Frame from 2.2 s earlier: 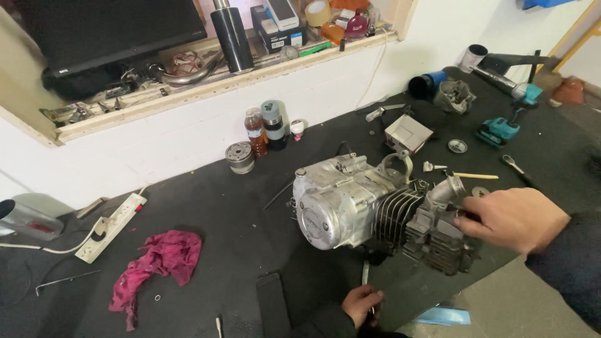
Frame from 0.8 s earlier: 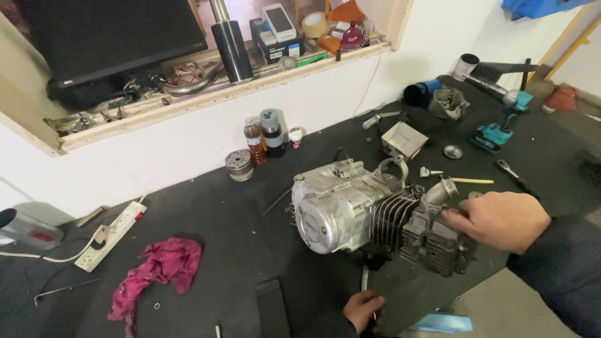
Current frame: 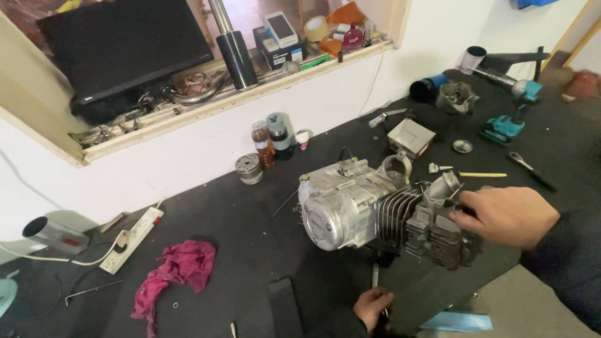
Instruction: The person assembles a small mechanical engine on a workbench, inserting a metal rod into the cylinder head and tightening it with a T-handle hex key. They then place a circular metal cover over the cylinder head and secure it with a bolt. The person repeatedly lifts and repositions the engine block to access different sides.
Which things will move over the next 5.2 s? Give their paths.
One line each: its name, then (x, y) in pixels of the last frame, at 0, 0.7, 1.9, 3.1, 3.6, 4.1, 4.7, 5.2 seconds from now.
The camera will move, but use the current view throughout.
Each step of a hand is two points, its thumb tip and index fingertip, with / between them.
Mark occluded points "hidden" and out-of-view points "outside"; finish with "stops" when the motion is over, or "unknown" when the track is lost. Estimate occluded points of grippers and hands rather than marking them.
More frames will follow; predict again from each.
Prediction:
round metal valve cap: hidden (429, 287) (444, 264) hidden hidden hidden hidden hidden
left hand: (390, 291)/(392, 297) (418, 283)/(439, 276) (398, 299)/(406, 299) (392, 300)/(400, 301) (398, 300)/(402, 299) (396, 297)/(404, 305) stops
right hand: (455, 217)/(467, 210) (431, 302)/(434, 283) (448, 266)/(441, 255) (445, 259)/(428, 261) (441, 253)/(425, 274) (443, 257)/(434, 281) (445, 263)/(434, 280) (448, 261)/(436, 277)

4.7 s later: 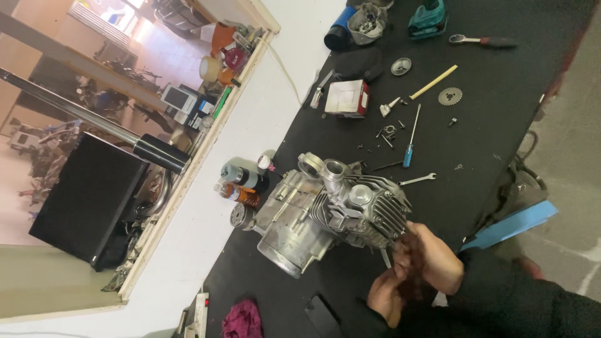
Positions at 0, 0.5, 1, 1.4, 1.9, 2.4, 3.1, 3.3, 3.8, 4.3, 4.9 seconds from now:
left hand: (397, 269)/(410, 264) (394, 269)/(407, 267) (396, 269)/(407, 269) (397, 274)/(406, 269) (394, 273)/(402, 271) (393, 274)/(400, 273) (430, 308)/(437, 302) (430, 310)/(437, 303) (424, 307)/(431, 301) (415, 300)/(421, 299) (417, 298)/(419, 297)
right hand: (406, 224)/(402, 247) (410, 219)/(405, 241) (413, 217)/(401, 250) (409, 230)/(405, 243) (410, 232)/(412, 237) (408, 233)/(412, 239) unknown

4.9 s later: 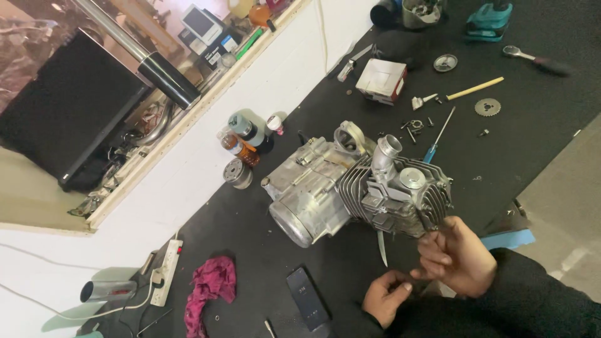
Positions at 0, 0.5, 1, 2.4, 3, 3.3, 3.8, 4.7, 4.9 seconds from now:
small metal engine: (349, 188) (349, 188) (349, 188) (355, 189) (353, 189) (355, 192) (331, 196) (363, 185) (359, 181)
left hand: (409, 284)/(410, 284) (408, 283)/(409, 285) (409, 281)/(410, 281) (378, 203)/(368, 170) (379, 203)/(366, 168) (376, 204)/(358, 171) (379, 284)/(360, 271) (460, 202)/(402, 193) (466, 200)/(412, 195)
right hand: (442, 215)/(436, 244) (442, 213)/(431, 244) (441, 217)/(438, 245) (440, 219)/(417, 240) (434, 219)/(425, 244) (446, 224)/(437, 253) (548, 186)/(552, 191) (413, 118)/(395, 131) (349, 93)/(341, 122)

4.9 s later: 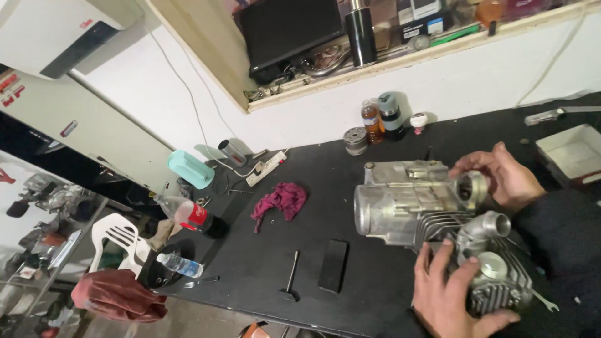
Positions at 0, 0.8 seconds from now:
small metal engine: (437, 221) (416, 212)
left hand: (511, 311)/(463, 265) (456, 289)/(413, 258)
right hand: (497, 144)/(465, 163) (441, 160)/(444, 176)

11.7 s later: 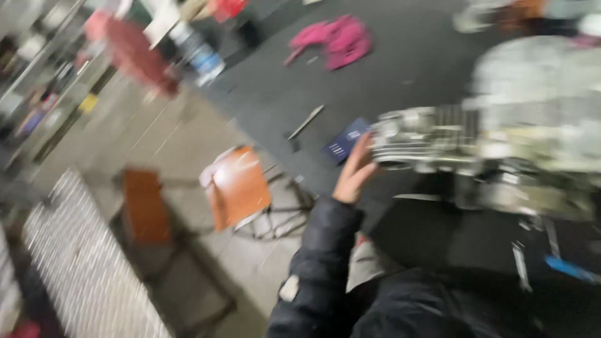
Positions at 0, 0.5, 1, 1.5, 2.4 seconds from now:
small metal engine: (512, 131) (551, 113) (551, 124) (551, 113) (551, 113)
flat metal sprocket: hidden outside outside outside (550, 289)
left hand: (367, 161)/(366, 131) (375, 166)/(352, 131) (360, 172)/(344, 142) (347, 193)/(342, 172) (370, 206)/(368, 198)

